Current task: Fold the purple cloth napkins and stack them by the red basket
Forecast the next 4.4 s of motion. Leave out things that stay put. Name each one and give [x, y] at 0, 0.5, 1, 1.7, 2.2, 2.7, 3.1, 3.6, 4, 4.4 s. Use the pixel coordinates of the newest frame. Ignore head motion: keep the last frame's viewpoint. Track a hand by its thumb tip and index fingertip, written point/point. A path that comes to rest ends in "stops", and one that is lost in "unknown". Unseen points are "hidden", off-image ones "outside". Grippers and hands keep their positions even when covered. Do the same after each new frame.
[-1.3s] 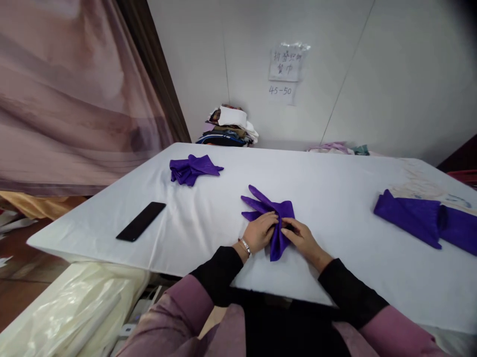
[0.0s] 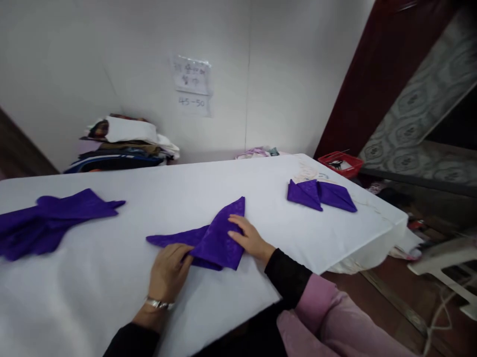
purple cloth napkin: [212, 240] [213, 242] [216, 246] [221, 251] [218, 253] [219, 250] [213, 257] [214, 259] [191, 150] [197, 160]
left hand: [189, 252]/[193, 250] [187, 250]/[189, 247] [184, 262]/[193, 257] [191, 271]/[196, 266] [206, 283]/[212, 247] [214, 269]/[226, 246] [200, 265]/[202, 264] [158, 268]/[153, 273] [70, 114]/[67, 113] [95, 191]/[106, 184]
right hand: [230, 233]/[228, 223] [232, 235]/[227, 236] [237, 240]/[231, 240] [240, 222]/[238, 221] [240, 225]/[236, 228] [231, 272]/[220, 281] [246, 264]/[232, 248] [259, 230]/[267, 236] [268, 116]/[261, 117] [281, 173]/[270, 164]

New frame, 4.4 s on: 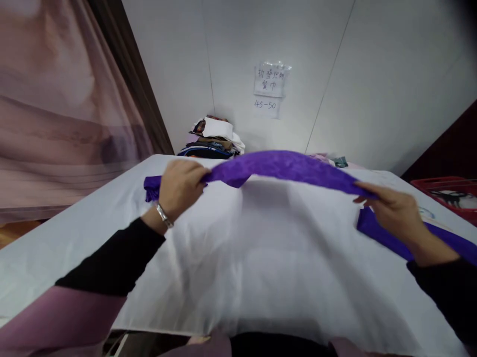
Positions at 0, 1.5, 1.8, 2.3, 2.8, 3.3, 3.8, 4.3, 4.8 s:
purple cloth napkin: [277, 166] [280, 240] [296, 244] [296, 243] [320, 228] [318, 226] [283, 237] [273, 256] [277, 253]
left hand: [207, 177]/[212, 173] [213, 226]/[223, 220] [283, 230]/[298, 228] [282, 241]/[290, 231] [257, 235]/[262, 234] [258, 236]/[263, 235] [235, 214]/[248, 223] [214, 226]/[212, 229] [236, 216]/[235, 210]

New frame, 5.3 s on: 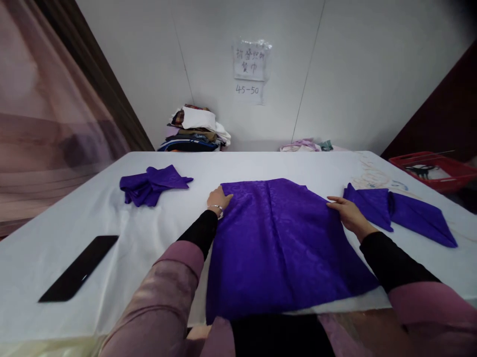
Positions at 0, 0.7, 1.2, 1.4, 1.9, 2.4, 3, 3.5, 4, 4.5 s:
purple cloth napkin: [277, 243] [272, 237] [274, 227] [274, 220] [272, 211] [274, 195] [299, 145] [262, 243] [265, 246] [246, 226]
left hand: [232, 194]/[224, 189] [223, 182]/[218, 174] [221, 176]/[216, 167] [219, 171]/[214, 162] [214, 164]/[207, 154] [211, 149]/[205, 138] [192, 122]/[182, 99] [180, 241]/[188, 224] [178, 262]/[195, 251] [173, 264]/[175, 267]
right hand: [327, 205]/[327, 198] [311, 195]/[314, 186] [318, 185]/[319, 175] [321, 179]/[321, 169] [324, 172]/[325, 161] [333, 156]/[335, 145] [438, 115]/[465, 81] [331, 297]/[314, 277] [322, 321]/[305, 315] [282, 203]/[281, 206]

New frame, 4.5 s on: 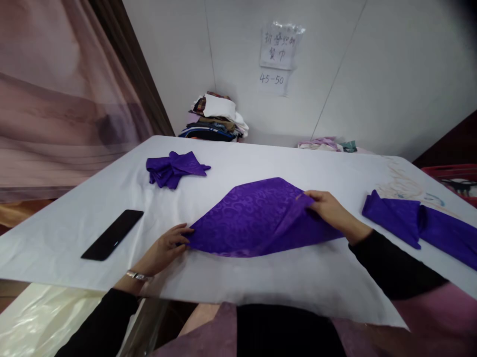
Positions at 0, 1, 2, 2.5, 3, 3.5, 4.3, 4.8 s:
purple cloth napkin: [261, 220] [251, 213] [266, 233] [263, 237] [295, 92] [275, 224] [275, 236] [268, 216]
left hand: [190, 245]/[190, 247] [187, 242]/[182, 250] [208, 207]/[204, 211] [237, 190]/[234, 190] [240, 58]/[230, 64] [234, 242]/[244, 247] [235, 262]/[235, 268] [243, 202]/[236, 209]
right hand: [300, 202]/[298, 204] [269, 182]/[269, 183] [305, 199]/[301, 198] [278, 184]/[278, 182] [402, 68]/[392, 66] [327, 266]/[314, 253] [324, 280]/[315, 283] [289, 189]/[288, 192]

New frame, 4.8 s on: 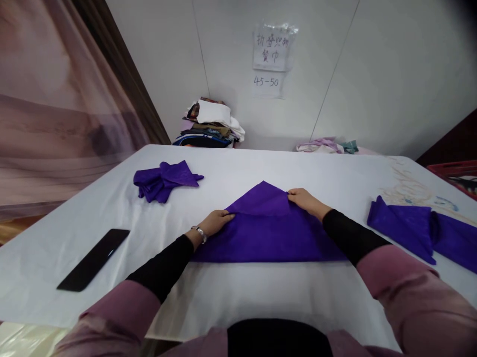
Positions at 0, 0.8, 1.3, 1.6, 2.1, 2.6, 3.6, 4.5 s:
purple cloth napkin: [265, 230] [259, 222] [260, 221] [260, 220] [258, 219] [257, 219] [269, 227] [269, 227]
left hand: [237, 216]/[230, 224] [234, 205]/[230, 215] [229, 206]/[227, 213] [226, 209]/[223, 215] [226, 211]/[223, 216] [210, 224]/[207, 222] [263, 250]/[260, 227] unknown
right hand: [286, 199]/[286, 202] [270, 186]/[272, 189] [273, 187]/[274, 189] [271, 186]/[273, 190] [258, 199]/[257, 189] [258, 209]/[256, 196] [276, 260]/[275, 232] [344, 238]/[342, 221]

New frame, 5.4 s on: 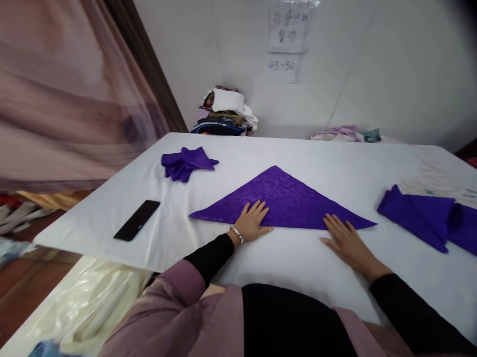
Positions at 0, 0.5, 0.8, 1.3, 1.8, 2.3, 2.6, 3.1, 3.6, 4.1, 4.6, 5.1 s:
right hand: [322, 239]/[322, 219] [329, 236]/[331, 213] [276, 246]/[272, 226] [278, 246]/[274, 225] [279, 247]/[274, 225] [279, 247]/[274, 225] [278, 247]/[274, 226] [277, 247]/[272, 227] [276, 247]/[271, 227] [273, 247]/[270, 224] [326, 234]/[326, 217] [323, 229]/[326, 212]

